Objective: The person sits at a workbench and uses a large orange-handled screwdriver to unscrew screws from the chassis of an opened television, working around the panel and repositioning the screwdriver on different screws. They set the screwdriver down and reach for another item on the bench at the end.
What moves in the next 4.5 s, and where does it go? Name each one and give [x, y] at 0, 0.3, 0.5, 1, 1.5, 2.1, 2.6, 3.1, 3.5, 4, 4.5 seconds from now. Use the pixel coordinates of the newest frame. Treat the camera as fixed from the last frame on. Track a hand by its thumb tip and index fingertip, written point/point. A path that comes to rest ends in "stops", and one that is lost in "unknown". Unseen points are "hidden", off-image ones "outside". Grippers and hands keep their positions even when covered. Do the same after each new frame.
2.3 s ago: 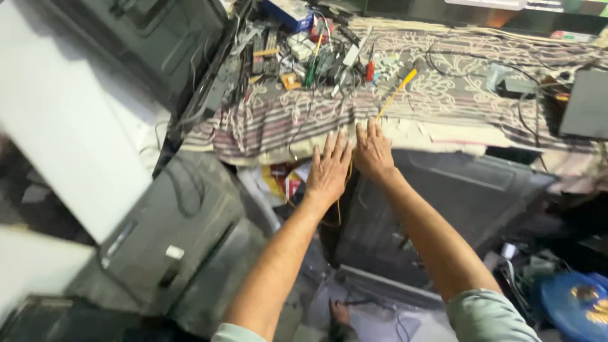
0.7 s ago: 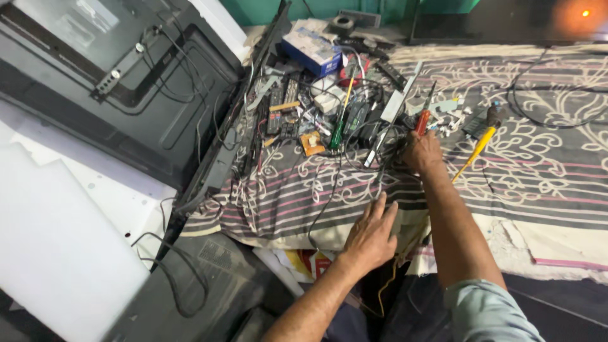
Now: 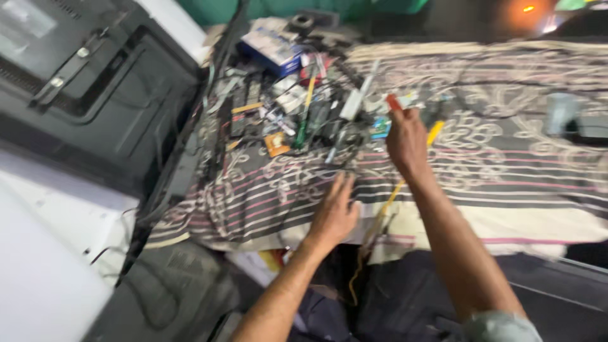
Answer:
large orange-handled screwdriver: [392, 102] [436, 224] outside hidden hidden hidden hidden hidden hidden hidden hidden
left hand: [358, 202]/[350, 172] [396, 218]/[403, 187] outside/[485, 336] outside unknown
right hand: [397, 122]/[390, 114] [453, 252]/[452, 239] outside unknown

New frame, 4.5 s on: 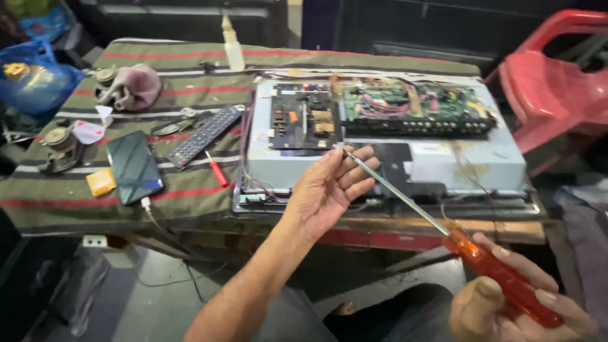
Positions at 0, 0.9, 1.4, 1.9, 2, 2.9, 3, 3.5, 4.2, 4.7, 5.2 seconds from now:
large orange-handled screwdriver: [456, 241] [516, 325] outside outside [514, 341] [506, 308] [505, 308] [510, 313] [498, 305] [499, 302] [491, 301]
small metal screw: [340, 148] [418, 214] [425, 234] [464, 233] [475, 230] [471, 214] [470, 213] [475, 213] [476, 219] [476, 220] [468, 216]
left hand: [335, 151]/[351, 149] [409, 209]/[419, 211] [418, 228]/[427, 233] [432, 225]/[436, 216] [439, 229]/[432, 207] [437, 248]/[445, 220] [445, 241]/[453, 228] [435, 212]/[446, 194] [444, 220]/[448, 191] stops
right hand: [517, 274]/[501, 247] outside outside outside outside [502, 337]/[528, 336] [502, 336]/[529, 336] outside/[533, 341] [493, 332]/[517, 332] [495, 329]/[519, 327] [485, 327]/[508, 324]

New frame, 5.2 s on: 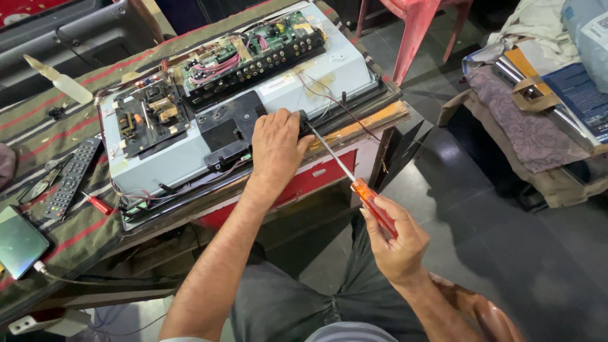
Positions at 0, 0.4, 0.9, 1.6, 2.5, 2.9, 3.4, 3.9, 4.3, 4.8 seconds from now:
large orange-handled screwdriver: [360, 187] [355, 187] [356, 188] [354, 190] [358, 183] [362, 182] [365, 183] [429, 114] [398, 141] [382, 122]
left hand: [313, 139]/[297, 113] [313, 142]/[299, 112] [313, 146]/[300, 119] [341, 153]/[350, 160] [346, 152]/[351, 163] [346, 151]/[352, 161] [347, 153]/[355, 156] [87, 117]/[100, 127] [49, 119]/[35, 93] [51, 129]/[64, 124]
right hand: [365, 210]/[379, 198] [360, 212]/[372, 197] [385, 198]/[353, 210] [362, 226]/[378, 207] [370, 218]/[384, 202] [373, 215]/[386, 201] [374, 205]/[378, 189] [414, 138]/[418, 133] [396, 129]/[404, 125] [372, 121]/[382, 115]

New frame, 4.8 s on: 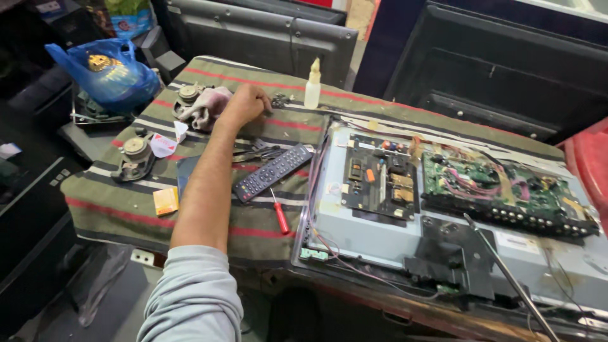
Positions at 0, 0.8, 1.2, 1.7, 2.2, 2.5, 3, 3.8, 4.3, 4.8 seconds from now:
large orange-handled screwdriver: [537, 315] outside outside outside outside outside outside outside outside outside
small metal screw: hidden hidden hidden hidden [389, 315] [391, 305] [394, 312] [399, 297] [398, 290] [402, 290]
left hand: [259, 105]/[270, 107] [283, 99]/[279, 94] [275, 80]/[268, 81] [308, 214]/[313, 207] [372, 294]/[385, 303] [384, 297]/[394, 307] [389, 303]/[398, 311] [384, 300]/[384, 283] [383, 293]/[398, 265] [384, 292]/[398, 265]
right hand: [527, 307]/[539, 306] outside outside outside outside outside outside outside outside outside

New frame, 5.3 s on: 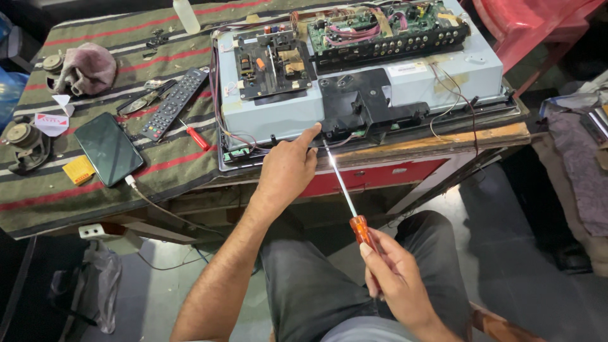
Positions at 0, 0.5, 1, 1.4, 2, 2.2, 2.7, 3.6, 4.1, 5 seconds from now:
large orange-handled screwdriver: [358, 223] [350, 223] [344, 224] [347, 224] [346, 225] [345, 223] [344, 224] [347, 222] [344, 223] [364, 238]
left hand: [314, 151]/[317, 125] [315, 150]/[319, 127] [319, 149]/[320, 125] [320, 172]/[321, 172] [337, 169]/[344, 180] [328, 175]/[340, 180] [330, 172]/[339, 180] [331, 168]/[341, 178] [305, 155]/[310, 120] [312, 150]/[311, 123]
right hand: [365, 249]/[355, 232] [361, 236]/[350, 243] [354, 219]/[336, 235] [360, 211]/[336, 231] [353, 215]/[334, 228] [357, 208]/[326, 226] [356, 208]/[322, 225] [360, 209]/[330, 214] [352, 214]/[335, 208] [373, 232]/[353, 228]

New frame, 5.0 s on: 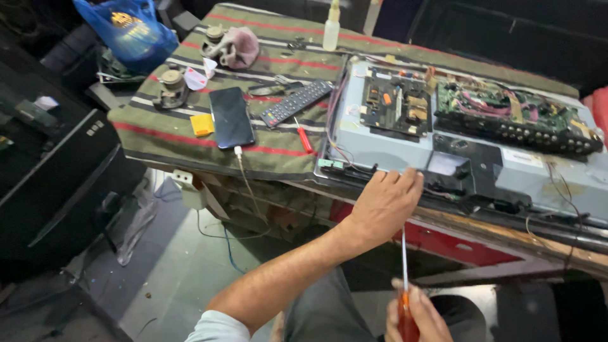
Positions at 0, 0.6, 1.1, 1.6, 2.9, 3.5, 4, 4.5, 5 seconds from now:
large orange-handled screwdriver: [407, 298] [467, 265] [510, 196] [517, 144] [442, 65] [425, 49] [434, 83] [408, 106] [415, 108]
small metal screw: hidden hidden hidden [301, 15] [343, 112] [338, 127] [349, 143] [341, 153] [344, 153]
left hand: [407, 198]/[418, 174] [275, 45]/[283, 41] [292, 37]/[297, 34] [301, 17]/[302, 15] [336, 114]/[343, 117] [331, 131]/[341, 125] [320, 169]/[316, 157] [321, 172]/[321, 159] [324, 178]/[326, 162]
right hand: [420, 297]/[398, 284] [494, 244]/[483, 240] [536, 200]/[503, 200] [574, 155]/[553, 149] [486, 45]/[510, 13] [376, 81]/[367, 85] [389, 110]/[381, 109] [370, 129]/[366, 133] [376, 130]/[371, 129]

